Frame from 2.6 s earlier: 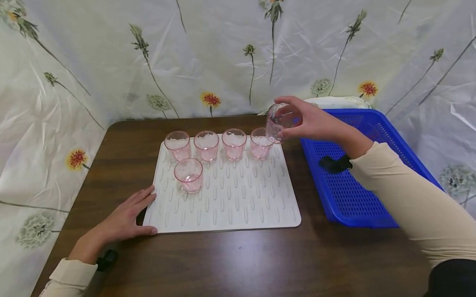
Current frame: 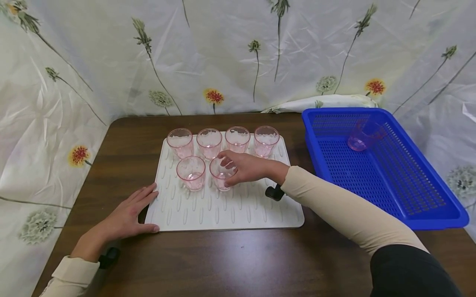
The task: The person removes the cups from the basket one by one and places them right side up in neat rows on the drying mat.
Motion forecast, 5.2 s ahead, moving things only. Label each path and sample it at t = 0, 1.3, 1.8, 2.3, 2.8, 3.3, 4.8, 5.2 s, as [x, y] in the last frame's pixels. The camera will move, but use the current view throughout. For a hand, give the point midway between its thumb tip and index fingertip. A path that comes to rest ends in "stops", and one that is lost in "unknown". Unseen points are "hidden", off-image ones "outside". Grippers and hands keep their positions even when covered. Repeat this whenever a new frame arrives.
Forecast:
right hand: [231, 170] [293, 134] [327, 128] [350, 114] [375, 118] [373, 125] [363, 131] [364, 129]

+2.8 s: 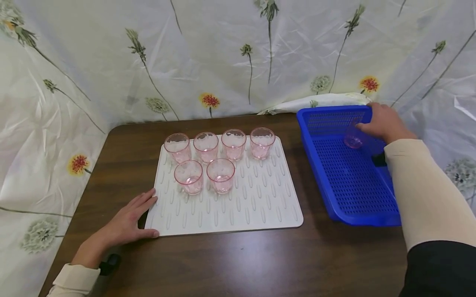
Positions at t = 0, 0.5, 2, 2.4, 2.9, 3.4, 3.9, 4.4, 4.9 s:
clear pink plastic cup: [361, 133] [360, 132] [352, 136] [352, 136] [356, 107] [301, 112] [259, 145] [254, 162] [251, 168]
right hand: [368, 115] [367, 123] [358, 128] [359, 127] [360, 99] [305, 105] [266, 139] [260, 158] [258, 164]

